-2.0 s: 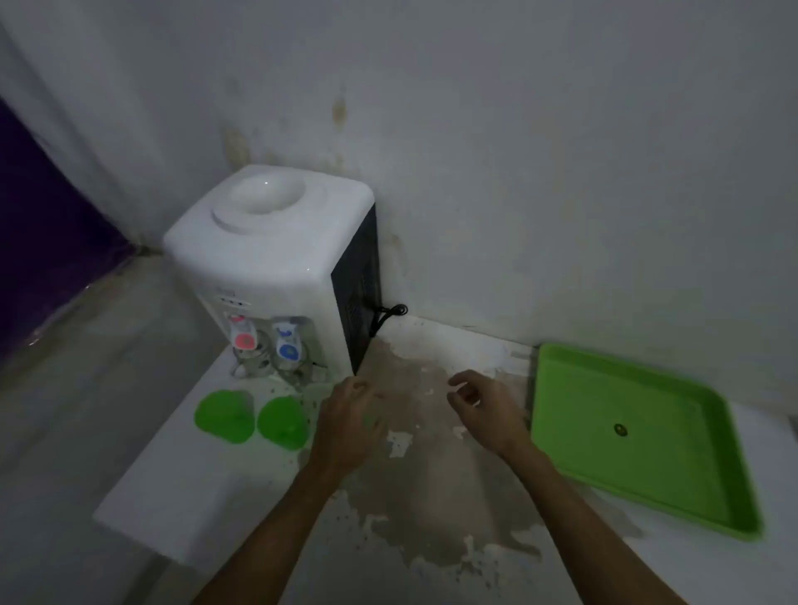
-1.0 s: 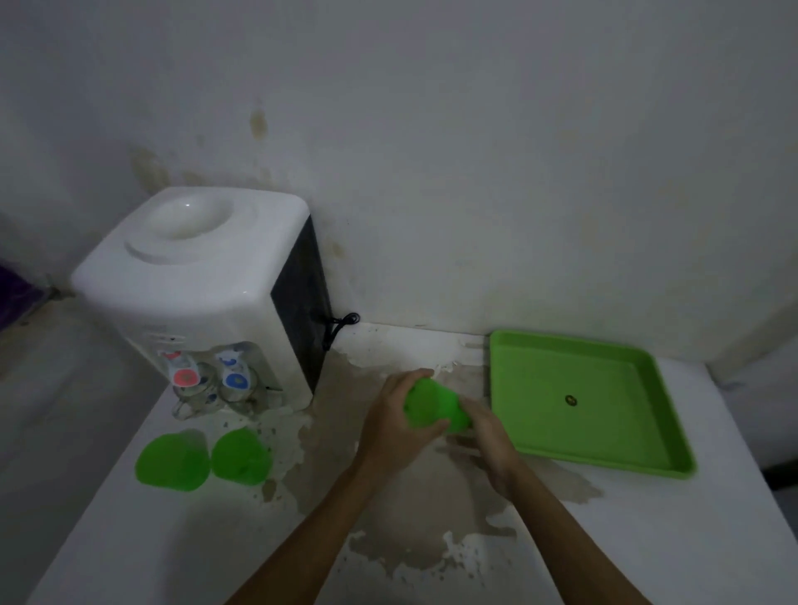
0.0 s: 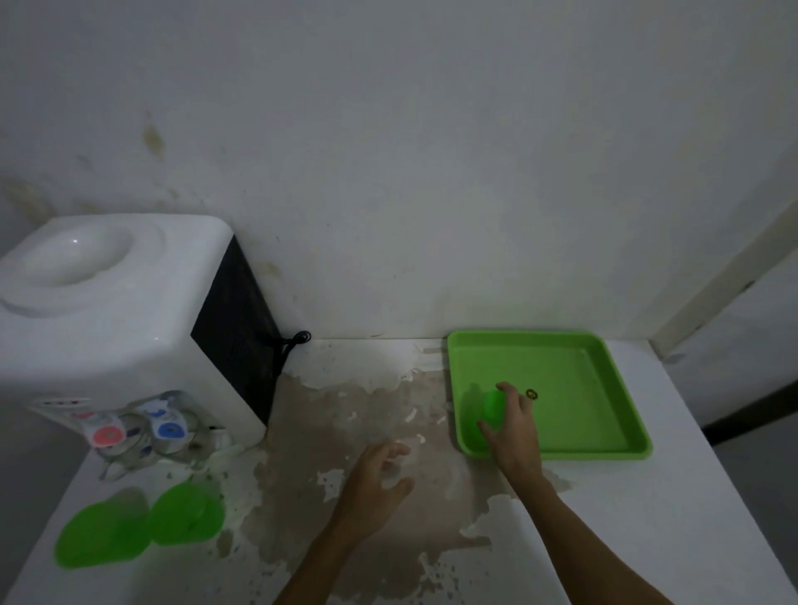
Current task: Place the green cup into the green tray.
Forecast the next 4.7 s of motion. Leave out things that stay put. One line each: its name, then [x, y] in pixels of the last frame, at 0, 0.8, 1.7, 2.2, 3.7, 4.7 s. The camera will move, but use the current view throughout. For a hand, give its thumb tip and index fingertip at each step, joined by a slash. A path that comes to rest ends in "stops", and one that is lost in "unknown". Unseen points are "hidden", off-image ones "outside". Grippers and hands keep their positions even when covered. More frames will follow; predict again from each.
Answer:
green plastic cup: [187, 513] [187, 513] [252, 489] [428, 433] [537, 413] [543, 413]
left hand: [411, 483]/[409, 457] [249, 490]/[251, 477] [260, 503]/[241, 452] [426, 477]/[397, 424] [413, 466]/[414, 447] [144, 527]/[94, 497]
right hand: [481, 429]/[498, 389] [384, 434]/[382, 419] [339, 470]/[336, 470] [452, 416]/[448, 408] [528, 413]/[535, 404] [284, 481]/[280, 489]

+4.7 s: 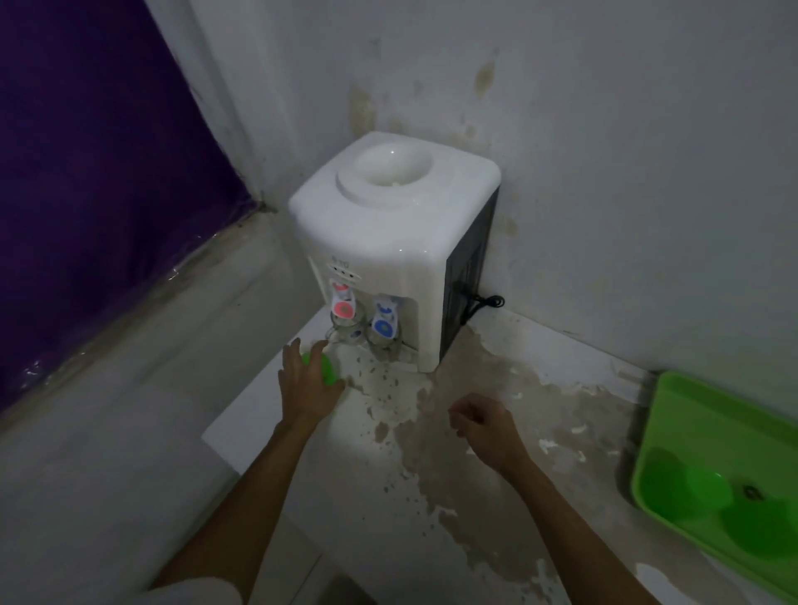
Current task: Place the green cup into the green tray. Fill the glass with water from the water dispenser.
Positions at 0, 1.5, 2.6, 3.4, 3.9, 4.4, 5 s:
green plastic cup: [763, 526] [763, 526] [786, 523] [788, 539] [776, 546] stops
green plastic cup: [319, 369] [654, 550] outside outside outside stops
left hand: [344, 388]/[323, 348] outside/[681, 547] outside outside [705, 515]/[707, 502] [422, 410]/[419, 401] [389, 360]/[379, 364]
right hand: [456, 417]/[453, 422] [712, 561]/[687, 552] outside outside outside [496, 426]/[491, 429] [436, 388]/[438, 395]

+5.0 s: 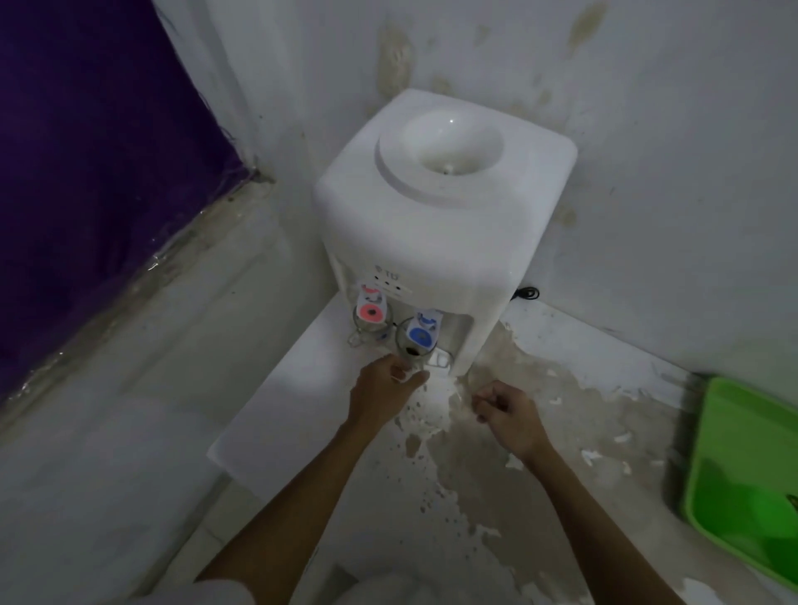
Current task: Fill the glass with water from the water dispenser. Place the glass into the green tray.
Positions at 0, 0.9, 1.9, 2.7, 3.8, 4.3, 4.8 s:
clear glass mug: [413, 348] [440, 390] [452, 392] [484, 425] outside outside [796, 444]
clear glass mug: [370, 323] [370, 323] [372, 326] [387, 368] [746, 416] [721, 401] [743, 395]
left hand: [427, 372]/[411, 373] [437, 425]/[442, 425] [395, 329]/[362, 302] [417, 380]/[384, 352] outside/[751, 397] [770, 436]/[732, 383] [796, 431]/[759, 381]
right hand: [481, 404]/[483, 412] [462, 376]/[425, 391] [464, 373]/[442, 385] [496, 402]/[475, 407] outside [769, 439]/outside [749, 445]/[771, 428]

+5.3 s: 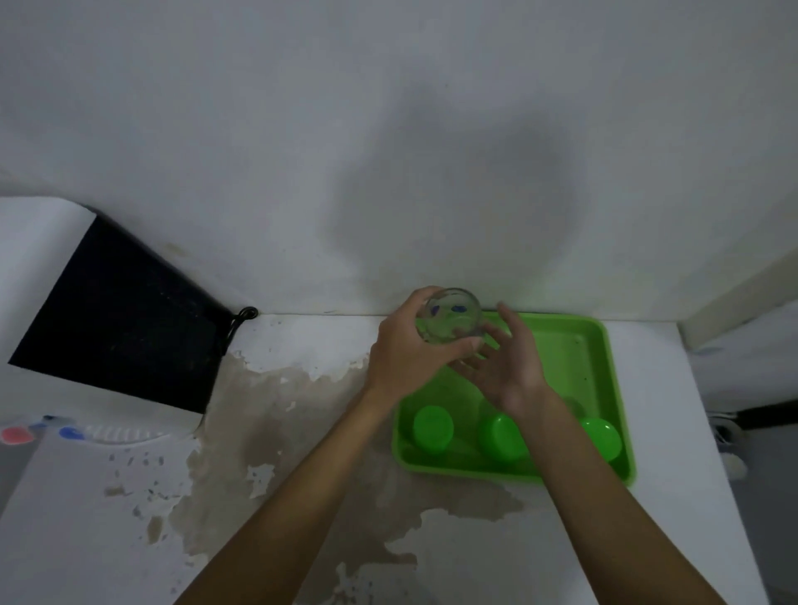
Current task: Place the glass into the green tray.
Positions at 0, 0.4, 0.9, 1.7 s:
clear glass mug: [449, 318] [503, 332] [535, 345] [534, 356]
left hand: [482, 342]/[448, 293] [529, 353]/[500, 301] [470, 365]/[466, 344] [463, 371]/[457, 370]
right hand: [492, 307]/[470, 323] [525, 313]/[496, 320] [510, 354]/[533, 323] [507, 365]/[523, 337]

